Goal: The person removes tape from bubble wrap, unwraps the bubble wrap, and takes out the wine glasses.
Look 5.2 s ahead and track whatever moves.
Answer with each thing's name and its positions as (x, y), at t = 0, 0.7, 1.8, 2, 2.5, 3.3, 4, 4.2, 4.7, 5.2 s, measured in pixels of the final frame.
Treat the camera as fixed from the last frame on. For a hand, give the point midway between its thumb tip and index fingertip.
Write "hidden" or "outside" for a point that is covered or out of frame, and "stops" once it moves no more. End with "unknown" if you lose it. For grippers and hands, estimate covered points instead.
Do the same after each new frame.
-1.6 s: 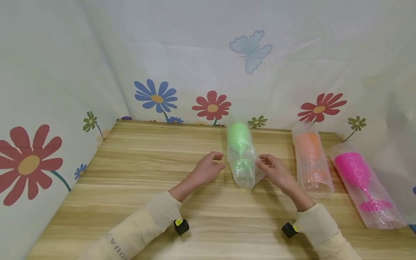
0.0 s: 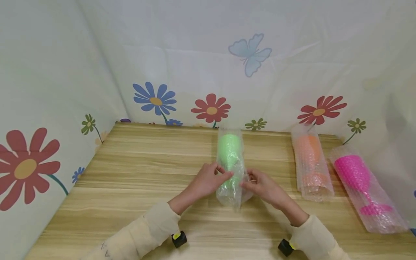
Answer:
green plastic wine glass: (230, 162) (225, 169) (220, 181) stops
clear bubble wrap sheet: (232, 168) (227, 175) (222, 188) stops
left hand: (224, 173) (219, 183) (218, 198) (219, 195) stops
right hand: (236, 178) (230, 188) (225, 204) (229, 200) (231, 191) (226, 188) stops

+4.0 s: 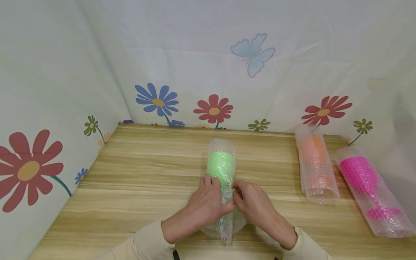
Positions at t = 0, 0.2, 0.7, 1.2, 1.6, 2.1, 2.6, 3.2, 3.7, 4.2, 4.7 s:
left hand: (220, 196) (221, 196) (222, 196) (222, 197) (222, 197) (221, 192) (220, 193) (219, 194) (222, 185) (223, 186) (219, 182)
right hand: (229, 189) (229, 189) (229, 190) (229, 190) (229, 190) (229, 193) (227, 191) (229, 188) (226, 187) (230, 187) (228, 181)

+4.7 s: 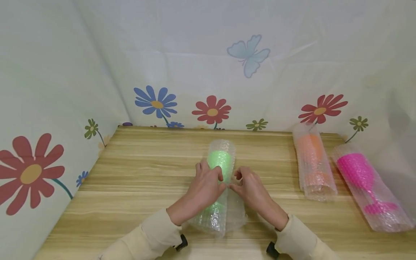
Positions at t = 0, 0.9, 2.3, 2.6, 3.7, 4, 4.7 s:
left hand: (218, 181) (215, 170) (220, 168) (220, 166) (220, 169) (221, 169) (220, 164)
right hand: (227, 180) (225, 175) (227, 176) (228, 174) (231, 174) (229, 171) (233, 172)

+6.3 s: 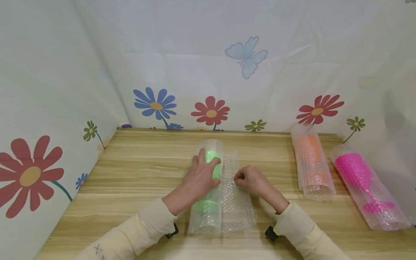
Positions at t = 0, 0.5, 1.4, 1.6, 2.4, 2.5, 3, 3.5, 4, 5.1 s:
green plastic wine glass: (209, 179) (208, 180) (204, 179) (203, 179) (197, 178) (196, 178) (192, 178) (187, 177) (182, 177) (175, 177)
clear bubble wrap sheet: (220, 188) (220, 188) (218, 189) (218, 188) (214, 189) (214, 189) (212, 189) (208, 190) (206, 190) (201, 190)
left hand: (216, 170) (214, 169) (212, 173) (211, 173) (199, 170) (198, 170) (199, 167) (190, 168) (183, 167) (175, 165)

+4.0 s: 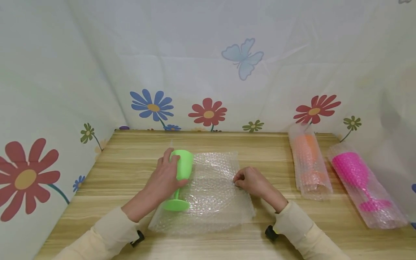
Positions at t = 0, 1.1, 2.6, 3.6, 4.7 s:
green plastic wine glass: (180, 178) (172, 178) (165, 179) (163, 178) (160, 177)
left hand: (180, 168) (173, 166) (164, 165) (162, 165) (160, 164)

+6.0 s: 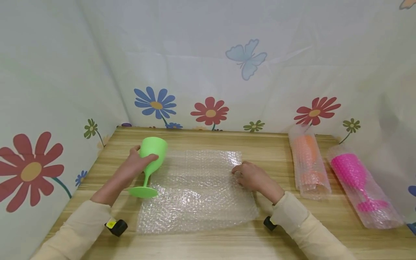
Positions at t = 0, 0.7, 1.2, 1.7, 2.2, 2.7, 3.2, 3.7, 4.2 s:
green plastic wine glass: (150, 165) (142, 156) (138, 146) (138, 141) (139, 137) (138, 135) (139, 134) stops
clear bubble wrap sheet: (199, 190) (211, 184) (223, 183) (230, 178) (236, 172) (239, 166) (243, 163) (247, 160) (248, 160)
left hand: (145, 149) (138, 143) (133, 134) (132, 129) (134, 127) stops
right hand: (231, 175) (241, 171) (249, 169) (256, 164) (261, 160) (257, 161) (259, 159) (262, 157) (263, 156)

